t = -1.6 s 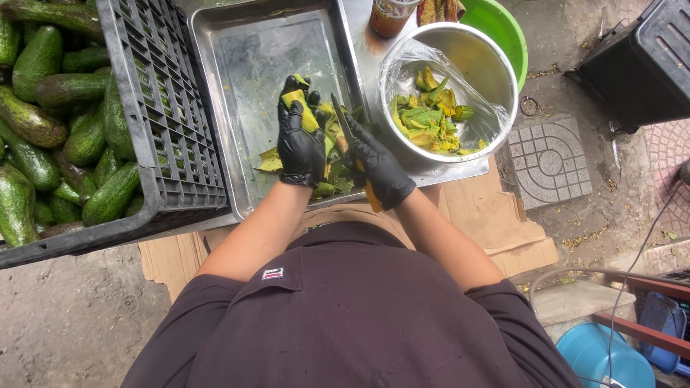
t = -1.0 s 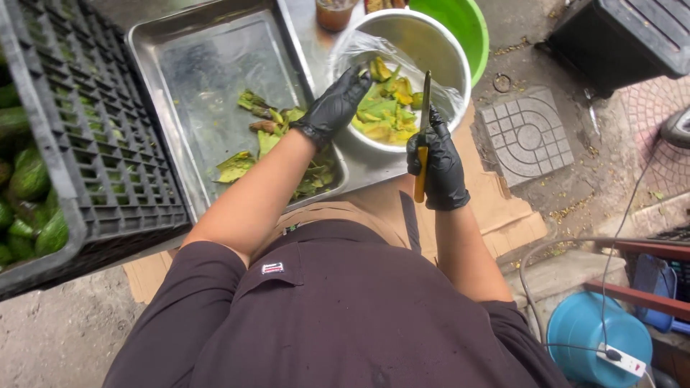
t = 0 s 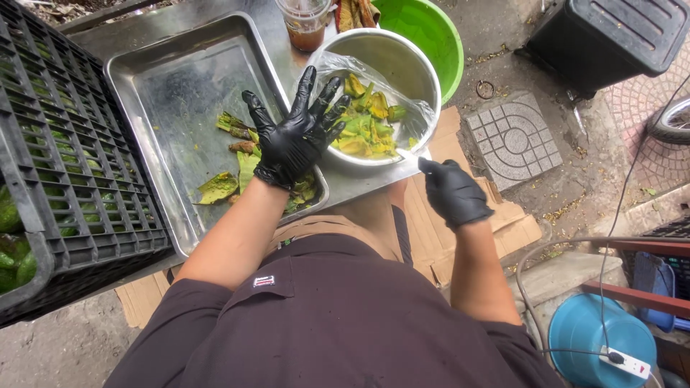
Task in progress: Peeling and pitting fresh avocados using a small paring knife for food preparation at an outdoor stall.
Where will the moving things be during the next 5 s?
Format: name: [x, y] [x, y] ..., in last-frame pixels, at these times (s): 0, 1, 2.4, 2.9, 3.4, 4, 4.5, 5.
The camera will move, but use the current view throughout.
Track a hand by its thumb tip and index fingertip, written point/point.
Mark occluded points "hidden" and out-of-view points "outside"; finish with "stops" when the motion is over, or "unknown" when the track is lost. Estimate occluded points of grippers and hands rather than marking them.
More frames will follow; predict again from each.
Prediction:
paring knife with orange handle: [420, 164] [311, 165] [319, 174] [337, 173] [228, 194] [234, 187] [237, 186] [272, 210]
long green avocado, narrow stem part: hidden hidden hidden [24, 149] [146, 193] [229, 175] [229, 187] [256, 210]
left hand: [249, 90]/[316, 67] [231, 111]/[299, 71] outside [33, 185]/[18, 181] [99, 218]/[131, 199] [227, 219]/[193, 187] [230, 222]/[213, 196] [232, 230]/[248, 211]
right hand: [422, 170]/[414, 157] [320, 177]/[315, 154] [317, 189]/[316, 148] [329, 183]/[338, 141] [238, 212]/[221, 168] [238, 195]/[230, 169] [243, 195]/[235, 180] [263, 224]/[251, 200]

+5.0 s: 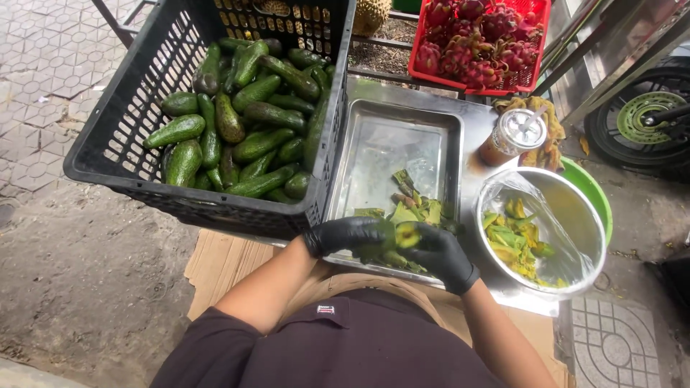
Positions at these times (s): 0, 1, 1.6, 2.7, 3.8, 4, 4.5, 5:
paring knife with orange handle: [415, 244] [429, 215] [429, 202] [427, 202] [417, 203] stops
long green avocado, narrow stem part: [403, 235] [395, 164] [405, 188] [401, 179] [392, 166] [392, 166] [394, 171] [397, 174]
thick green avocado half: [372, 237] [365, 167] stops
left hand: [383, 237]/[390, 232] [406, 186]/[412, 169] [411, 195]/[412, 174] [404, 189]/[411, 168] [379, 151]/[403, 142] [378, 153]/[401, 143] [384, 160]/[406, 151] [389, 167]/[410, 159]
right hand: [401, 249]/[402, 226] [434, 205]/[426, 181] [436, 200]/[427, 184] [438, 227]/[433, 194] [424, 231]/[421, 202] [423, 229]/[421, 200] [416, 225]/[420, 197] [413, 212]/[419, 184]

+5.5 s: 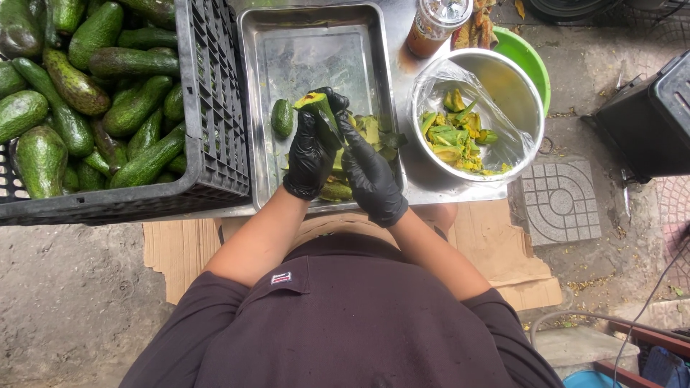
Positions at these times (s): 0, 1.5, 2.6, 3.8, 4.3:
paring knife with orange handle: [344, 142] [351, 139] [381, 144] [469, 141] [460, 126]
long green avocado, narrow stem part: [320, 114] [326, 105] [350, 109] [441, 110] [440, 110]
left hand: [306, 111]/[328, 93] [334, 115]/[337, 91] [348, 114]/[350, 95] [432, 113]/[432, 106] [434, 122]/[434, 103]
right hand: [346, 160]/[343, 126] [355, 143]/[344, 121] [390, 127]/[386, 151] [462, 162]/[472, 129] [454, 151]/[459, 122]

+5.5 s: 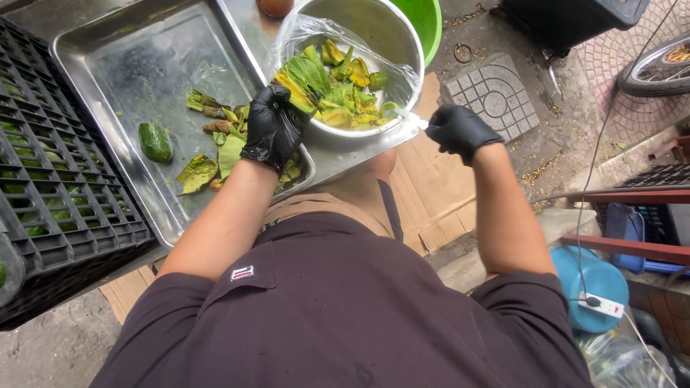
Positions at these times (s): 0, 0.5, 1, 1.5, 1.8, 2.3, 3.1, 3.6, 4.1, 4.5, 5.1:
paring knife with orange handle: [420, 123] [347, 88] [299, 93] [260, 126] [244, 128] [259, 123] [263, 111] [282, 114] [274, 104] [278, 110] [265, 110]
long green avocado, narrow stem part: [302, 82] [304, 107] [246, 130] [226, 128] [223, 132] [236, 135] [229, 114] [232, 118] [226, 123] [216, 116] [211, 118]
left hand: [283, 88]/[290, 78] [281, 100]/[299, 90] [221, 108]/[248, 105] [201, 118]/[219, 98] [209, 124]/[223, 103] [217, 124]/[234, 109] [239, 119]/[224, 94] [238, 126]/[225, 98] [245, 129]/[228, 100] [232, 125]/[219, 93] [171, 121]/[184, 91]
right hand: [428, 129]/[433, 130] [332, 110]/[328, 85] [282, 105]/[276, 99] [250, 132]/[247, 116] [240, 140]/[236, 135] [246, 134]/[243, 132] [249, 121]/[242, 116] [267, 115]/[267, 113] [252, 119]/[249, 108] [261, 116]/[260, 112] [243, 133]/[244, 104]

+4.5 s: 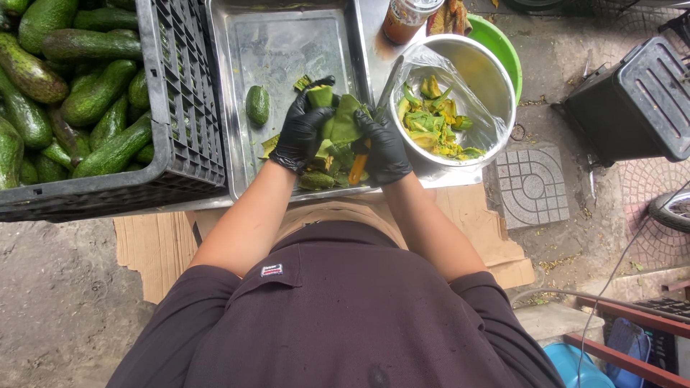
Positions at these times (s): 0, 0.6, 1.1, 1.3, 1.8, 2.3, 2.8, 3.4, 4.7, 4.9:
paring knife with orange handle: [376, 116] [370, 112] [368, 118] [372, 123] [379, 96] [373, 121] [372, 117] [374, 116] [362, 139] [355, 143]
long green avocado, narrow stem part: [320, 101] [316, 101] [346, 119] [351, 123] [351, 128] [356, 121] [357, 119] [352, 110] [437, 129] [437, 129]
left hand: [331, 114]/[332, 84] [284, 90]/[305, 70] [320, 99]/[341, 82] [309, 92]/[334, 81] [338, 109]/[361, 104] [355, 128]/[357, 92] [353, 134]/[356, 112] [350, 117]/[349, 84] [268, 89]/[244, 61] [271, 119]/[247, 84]
right hand: [360, 116]/[360, 112] [345, 123]/[352, 101] [348, 128]/[350, 107] [359, 124]/[359, 107] [380, 108]/[371, 92] [366, 128]/[366, 100] [364, 125]/[369, 112] [362, 122]/[367, 120] [350, 153]/[350, 142] [351, 152]/[347, 142]

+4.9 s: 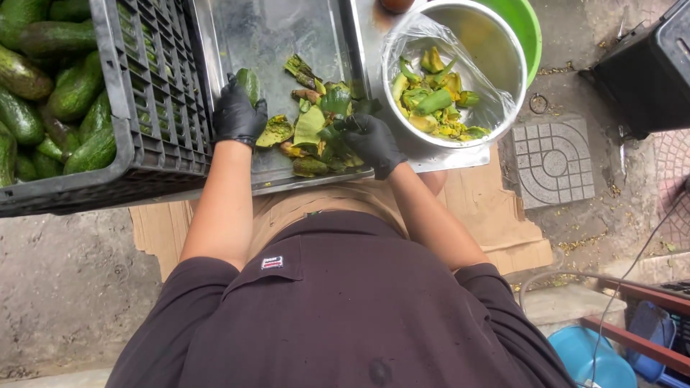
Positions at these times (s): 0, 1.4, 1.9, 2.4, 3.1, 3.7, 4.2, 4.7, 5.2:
paring knife with orange handle: [347, 123] [318, 100] [315, 89] [316, 100] [309, 127] [305, 128] [304, 124] [303, 116] [299, 109]
thick green avocado half: [246, 88] [286, 81] [281, 88] [264, 94] [265, 103] [262, 101] [260, 98] [271, 98] [282, 99]
left hand: [259, 102]/[232, 66] [297, 91]/[277, 60] [293, 99]/[270, 68] [210, 83]/[262, 65] [251, 100]/[274, 78] [209, 81]/[264, 65] [208, 79]/[260, 61] [214, 78]/[274, 64] [235, 76]/[286, 68]
right hand: [342, 133]/[338, 122] [323, 115]/[318, 81] [322, 106]/[319, 88] [333, 136]/[328, 98] [336, 150]/[303, 114] [337, 159]/[310, 129] [342, 159]/[308, 127] [333, 147]/[308, 116] [317, 135]/[296, 97]

